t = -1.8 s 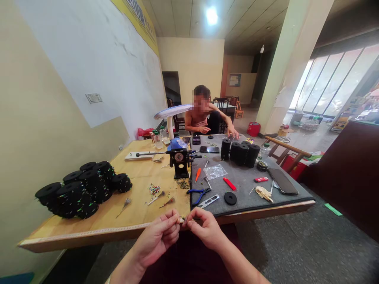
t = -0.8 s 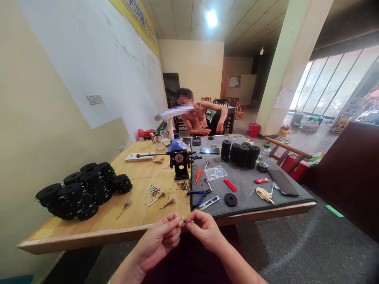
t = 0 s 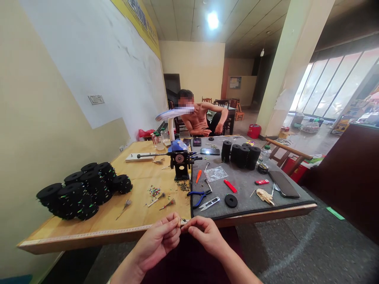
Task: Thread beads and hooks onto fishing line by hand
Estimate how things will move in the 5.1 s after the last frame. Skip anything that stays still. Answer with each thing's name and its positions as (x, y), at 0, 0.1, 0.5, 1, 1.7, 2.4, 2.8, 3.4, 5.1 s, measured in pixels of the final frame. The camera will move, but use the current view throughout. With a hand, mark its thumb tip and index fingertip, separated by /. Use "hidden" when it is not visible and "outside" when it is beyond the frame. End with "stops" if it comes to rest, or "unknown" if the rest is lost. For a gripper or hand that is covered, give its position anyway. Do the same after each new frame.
right hand: (188, 228)/(185, 230) (187, 227)/(184, 227) (185, 226)/(187, 230) (188, 228)/(187, 233) (185, 224)/(188, 229) (187, 224)/(186, 227) (189, 224)/(189, 226) (187, 224)/(187, 225) (230, 203)/(234, 197)

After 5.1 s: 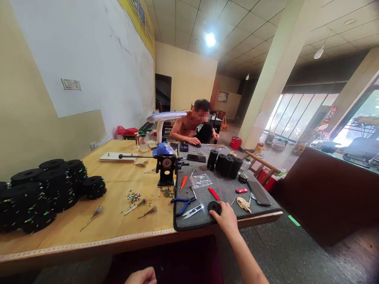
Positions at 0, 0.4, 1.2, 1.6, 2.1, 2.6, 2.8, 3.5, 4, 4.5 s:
black foam spool: (214, 208) (192, 227) (154, 235) (164, 257) (157, 245) (165, 259) (162, 263) (165, 253) (162, 245) (164, 248)
fishing line with beads: hidden hidden (163, 256) (170, 237) (168, 259) (172, 240) (171, 240) (171, 245) (166, 242) hidden
right hand: (214, 211)/(217, 205) (198, 224)/(196, 218) (162, 256)/(166, 261) (175, 235)/(177, 241) (165, 259)/(172, 259) (174, 244)/(178, 249) (172, 239)/(178, 242) (170, 253)/(171, 250) (167, 251)/(165, 248) (171, 249)/(168, 252)

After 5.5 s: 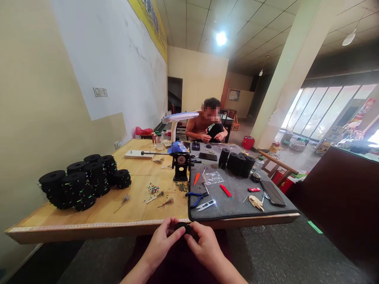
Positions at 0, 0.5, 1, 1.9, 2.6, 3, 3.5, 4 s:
black foam spool: (184, 230) (186, 238) (183, 244) (189, 242) (188, 243) stops
left hand: (185, 228)/(180, 227) (183, 230)/(185, 232) (187, 233)/(185, 236) (193, 238)/(188, 240) (189, 235)/(189, 240) (185, 237)/(190, 236) (190, 243)/(187, 245) (186, 242)/(187, 240)
right hand: (187, 238)/(185, 236) (189, 243)/(188, 242) (189, 244)/(188, 236) (188, 247)/(190, 245) (190, 247)/(188, 241) (192, 248)/(191, 246) (195, 245)/(190, 241) (198, 238)/(197, 245)

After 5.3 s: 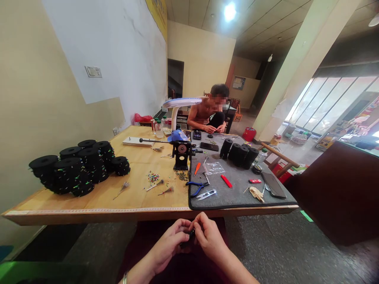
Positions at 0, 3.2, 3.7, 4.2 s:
black foam spool: (191, 235) hidden hidden (156, 199)
right hand: (195, 223)/(193, 229) (169, 179)/(167, 181) (161, 178)/(159, 179) (161, 177)/(159, 179)

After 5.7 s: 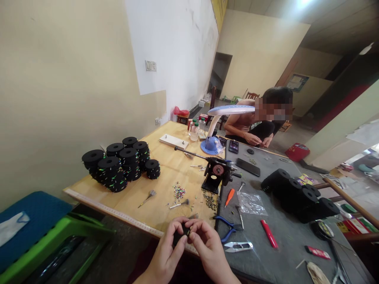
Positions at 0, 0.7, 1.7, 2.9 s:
left hand: (185, 237)/(183, 236) (185, 240)/(185, 238) (187, 242)/(189, 229) (187, 234)/(185, 230)

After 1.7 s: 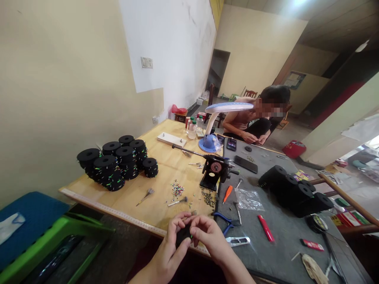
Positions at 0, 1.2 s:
left hand: (186, 238)/(187, 226) (185, 230)/(184, 227)

